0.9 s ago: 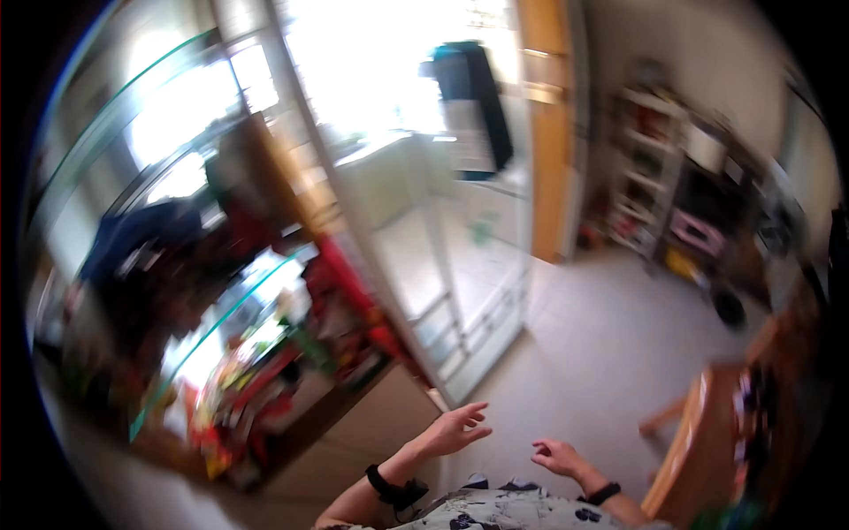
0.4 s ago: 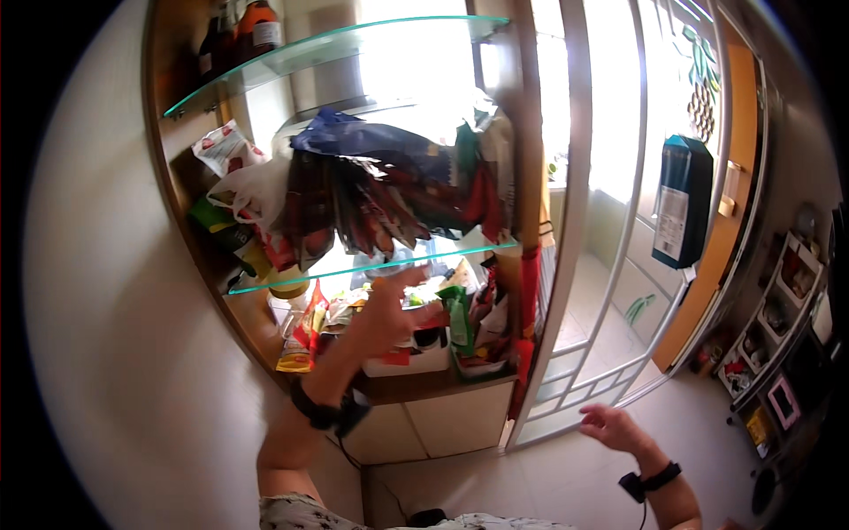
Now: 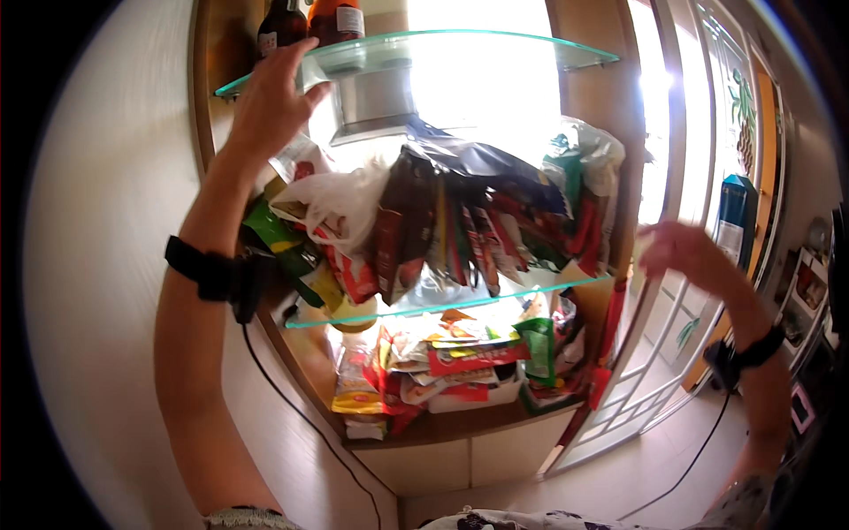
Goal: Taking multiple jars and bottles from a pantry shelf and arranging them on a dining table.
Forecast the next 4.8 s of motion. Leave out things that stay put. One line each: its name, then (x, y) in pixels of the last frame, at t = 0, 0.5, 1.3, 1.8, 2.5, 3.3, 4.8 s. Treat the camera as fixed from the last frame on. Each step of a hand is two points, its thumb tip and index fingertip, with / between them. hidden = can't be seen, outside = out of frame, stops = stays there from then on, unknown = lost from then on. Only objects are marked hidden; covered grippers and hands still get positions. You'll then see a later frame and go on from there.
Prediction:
dark glass jar with white label: (281, 29) (281, 29) (281, 29) (303, 25) (309, 6) (686, 62) hidden
jar of amber liquid with red and black lid: (336, 21) (336, 21) (336, 21) (352, 11) outside (805, 132) hidden
left hand: (324, 80)/(313, 39) (280, 80)/(265, 52) (286, 82)/(269, 65) (294, 82)/(271, 68) (294, 84)/(264, 61) (355, 96)/(352, 54) unknown
right hand: (645, 253)/(635, 236) outside outside outside outside unknown

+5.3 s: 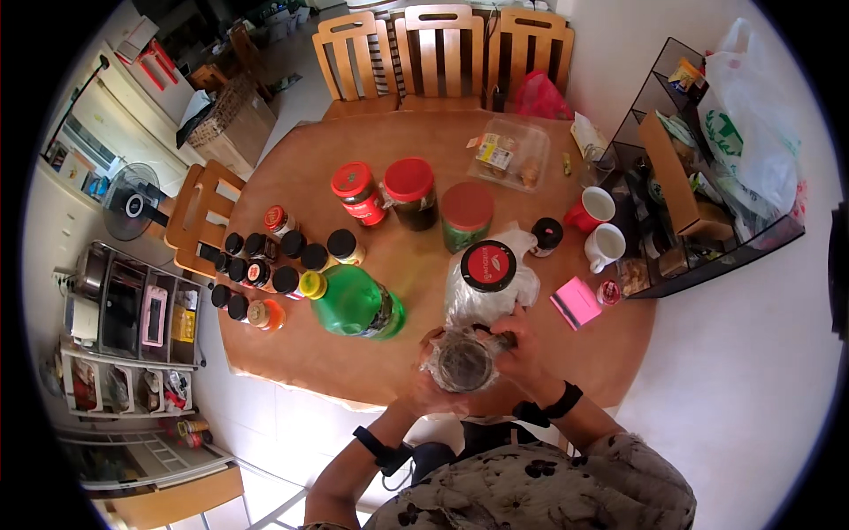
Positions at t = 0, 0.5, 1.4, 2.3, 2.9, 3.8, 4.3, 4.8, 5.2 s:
dark glass jar with white label: (463, 362) (440, 314) (451, 281) hidden hidden hidden hidden hidden hidden
jar of amber liquid with red and black lid: (488, 284) (520, 288) (520, 288) hidden hidden hidden hidden hidden hidden
left hand: (470, 389)/(455, 335) (464, 344)/(443, 302) (365, 527)/(333, 521) outside unknown
right hand: (487, 340)/(491, 327) (518, 348)/(537, 331) (429, 461)/(415, 453) (379, 515)/(370, 514) unknown

